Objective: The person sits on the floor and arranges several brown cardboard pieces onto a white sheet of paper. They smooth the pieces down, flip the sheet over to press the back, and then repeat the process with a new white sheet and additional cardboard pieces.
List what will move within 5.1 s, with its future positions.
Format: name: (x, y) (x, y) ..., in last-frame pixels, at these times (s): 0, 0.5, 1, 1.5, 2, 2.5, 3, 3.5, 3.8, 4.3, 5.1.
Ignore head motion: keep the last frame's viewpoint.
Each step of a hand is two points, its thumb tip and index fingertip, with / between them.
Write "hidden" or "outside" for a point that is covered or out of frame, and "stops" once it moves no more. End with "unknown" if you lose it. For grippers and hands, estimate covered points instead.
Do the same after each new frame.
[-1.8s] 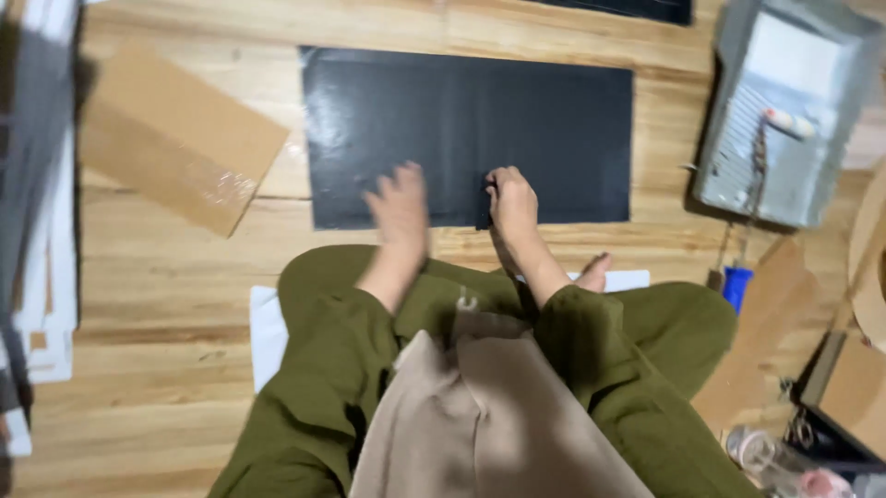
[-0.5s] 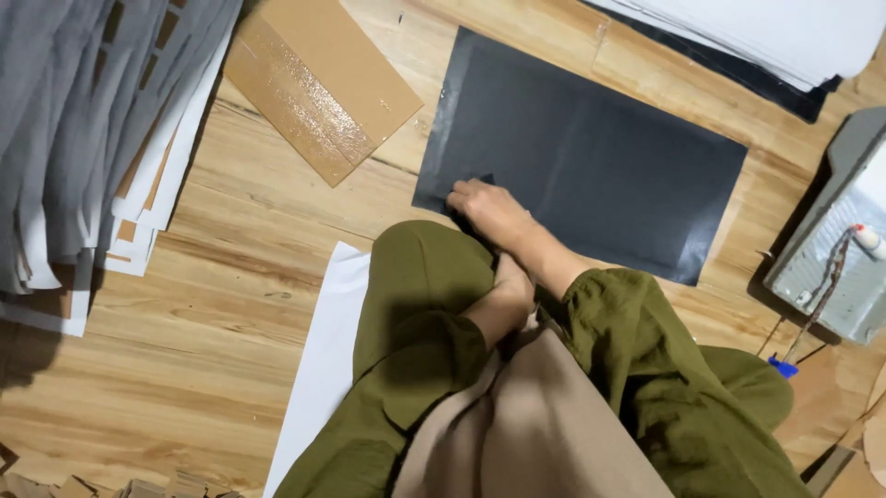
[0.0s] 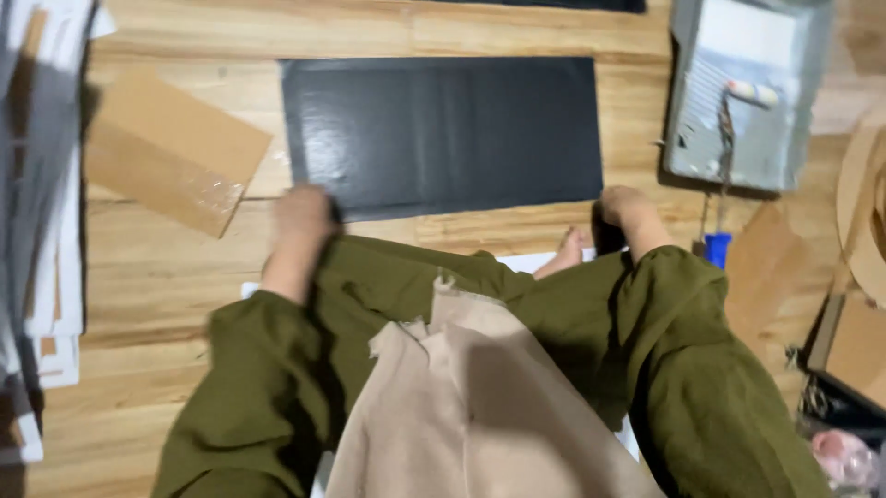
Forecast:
black cover sheet lined with cardboard panels: (446, 136) (442, 136) (452, 142) (453, 138) (446, 145) (478, 160) (475, 132) (460, 146) (466, 142) (310, 11) outside
small black cloth: (606, 232) (665, 246) stops
left hand: (332, 227)/(317, 207) (306, 233)/(304, 203) (311, 229)/(311, 205) (316, 227)/(316, 206) (320, 220)/(317, 224) (289, 209)/(285, 206) (281, 39)/(265, 7) (333, 165)/(301, 162) (325, 159)/(318, 157) outside outside
right hand: (610, 212)/(609, 211) (593, 203)/(591, 187) (588, 202)/(595, 199) (599, 197)/(600, 198) (598, 200)/(596, 202) (677, 204)/(674, 195) (705, 35)/(723, 28) (584, 172)/(604, 171) (605, 178)/(618, 169) unknown

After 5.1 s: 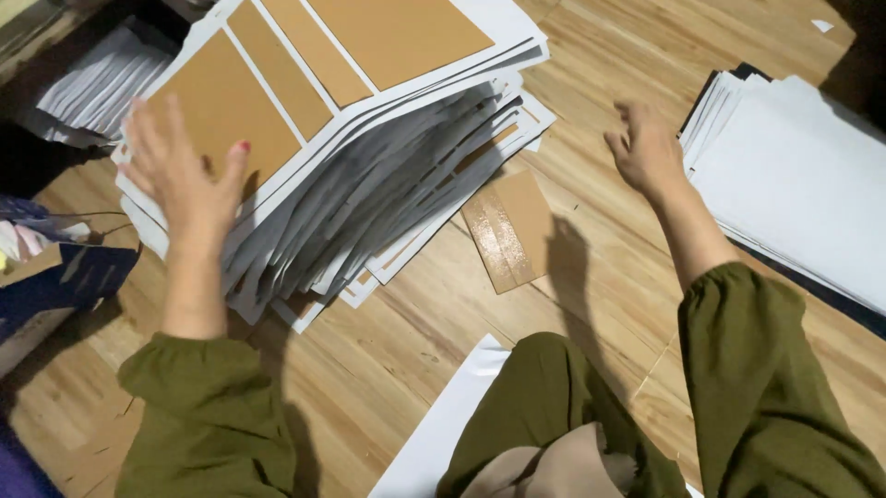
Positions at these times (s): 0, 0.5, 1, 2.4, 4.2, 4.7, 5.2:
black cover sheet lined with cardboard panels: (298, 69) (325, 26) hidden hidden hidden hidden hidden
white paper sheet: (800, 187) (800, 187) outside (767, 354) (686, 320) stops
left hand: (239, 144)/(170, 98) (388, 99)/(359, 38) (583, 379)/(591, 339) (593, 330)/(591, 312) (235, 358)/(232, 367) unknown
right hand: (613, 136)/(622, 107) (784, 315)/(790, 309) (801, 263)/(811, 251) (696, 409)/(694, 389) (665, 360)/(661, 343) outside outside

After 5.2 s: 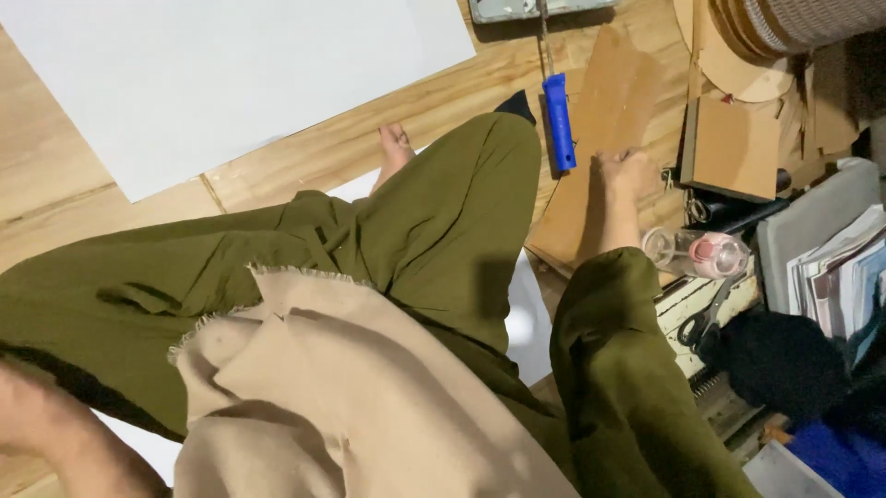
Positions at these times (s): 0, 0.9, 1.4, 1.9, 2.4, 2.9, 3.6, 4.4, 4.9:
brown cardboard panel: (568, 224) (568, 224) (568, 224) (583, 206) (584, 226) (605, 213) (593, 222) (587, 212) (582, 215)
left hand: outside/(12, 382) (22, 357)/(3, 345) outside/(23, 340) (0, 333)/(20, 351) outside/(9, 322) (18, 324)/(8, 323) (140, 224)/(131, 211) (143, 214)/(136, 211) (147, 214)/(138, 213)
right hand: (601, 153)/(617, 167) (577, 170)/(598, 137) (580, 180)/(606, 151) (634, 196)/(645, 202) (641, 230)/(642, 236) (647, 177)/(655, 192) (562, 162)/(607, 168) (580, 170)/(598, 174) (582, 158)/(619, 151)

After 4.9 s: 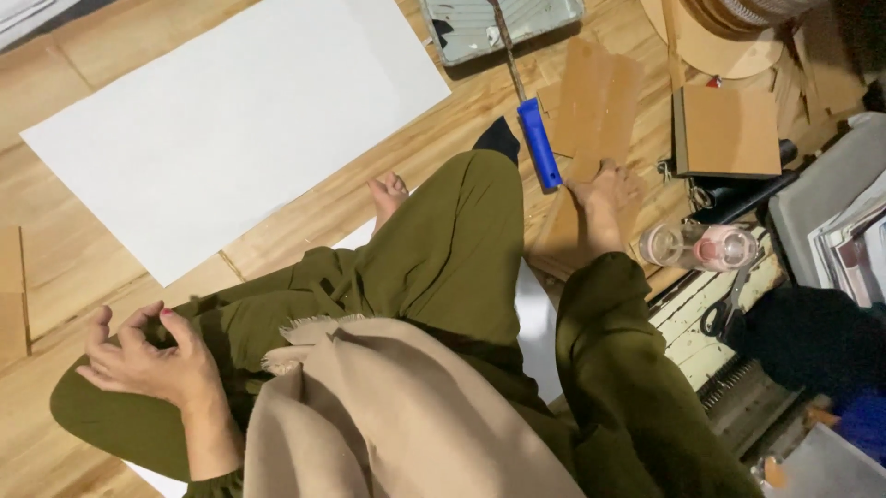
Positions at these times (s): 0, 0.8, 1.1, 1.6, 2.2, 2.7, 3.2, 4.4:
brown cardboard panel: (581, 232) (592, 218) (616, 216) (658, 42) (39, 248) (35, 233) (217, 223) (126, 246)
left hand: (166, 314)/(158, 314) (166, 307)/(159, 311) (164, 307)/(158, 309) (204, 283)/(203, 274) (37, 266)/(106, 253) (71, 284)/(78, 285) (231, 242)/(230, 251) (41, 302)/(44, 312)
right hand: (565, 180)/(602, 167) (615, 155)/(612, 150) (642, 159)/(635, 154) (758, 9)/outside (132, 312)/(127, 305) (210, 222)/(214, 133) (252, 250)/(249, 220) (807, 181)/(811, 166)

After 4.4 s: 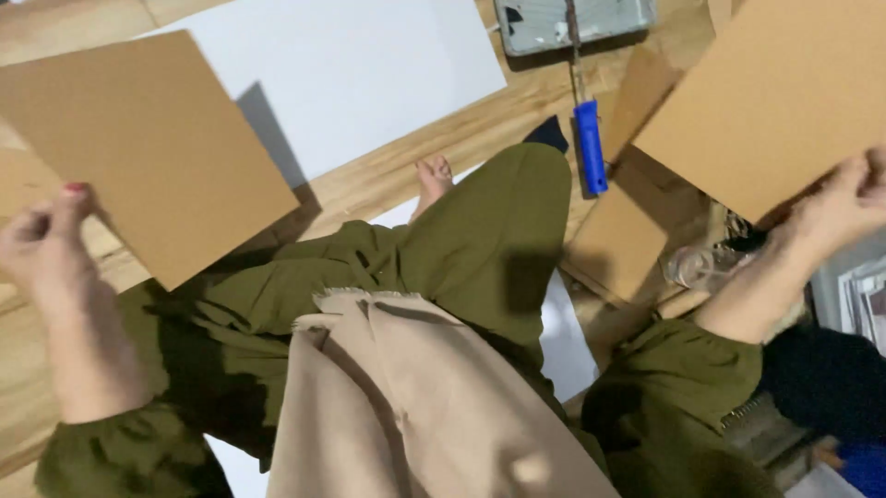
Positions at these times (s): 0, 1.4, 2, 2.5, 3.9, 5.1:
brown cardboard panel: (150, 152) (207, 110) stops
brown cardboard panel: (775, 97) (612, 224) stops
left hand: (67, 193)/(70, 204) (153, 137)/(148, 141) (153, 139)/(148, 142) (157, 141)/(154, 146) (145, 137)/(150, 147) (159, 147)/(105, 96)
right hand: (856, 157)/(863, 141) (284, 110)/(287, 104) (284, 107)/(287, 104) (285, 112)/(288, 106) (279, 110)/(281, 108) (280, 111)/(281, 98)

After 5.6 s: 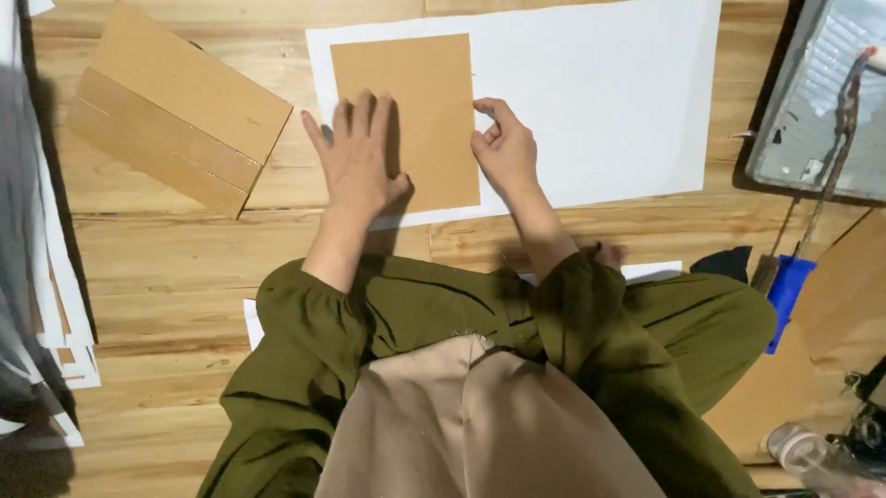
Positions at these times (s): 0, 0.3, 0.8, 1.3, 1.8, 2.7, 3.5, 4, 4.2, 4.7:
narrow cardboard strip: (172, 125) (172, 125) (172, 125) (172, 125) (151, 102) (336, 49) (497, 70) (486, 80) stops
left hand: (403, 179)/(381, 95) (416, 205)/(399, 126) (388, 149)/(354, 100) (202, 190)/(184, 181) (213, 187)/(200, 170) (388, 110)/(386, 115) (475, 133)/(477, 129) (480, 142)/(467, 85) (477, 153)/(467, 88) (475, 157)/(468, 88)
right hand: (480, 140)/(475, 104) (562, 144)/(566, 106) (766, 217)/(768, 197) (286, 166)/(277, 156) (266, 139)/(268, 128) (417, 158)/(421, 150) (509, 124)/(513, 122) (504, 129)/(506, 127) stops

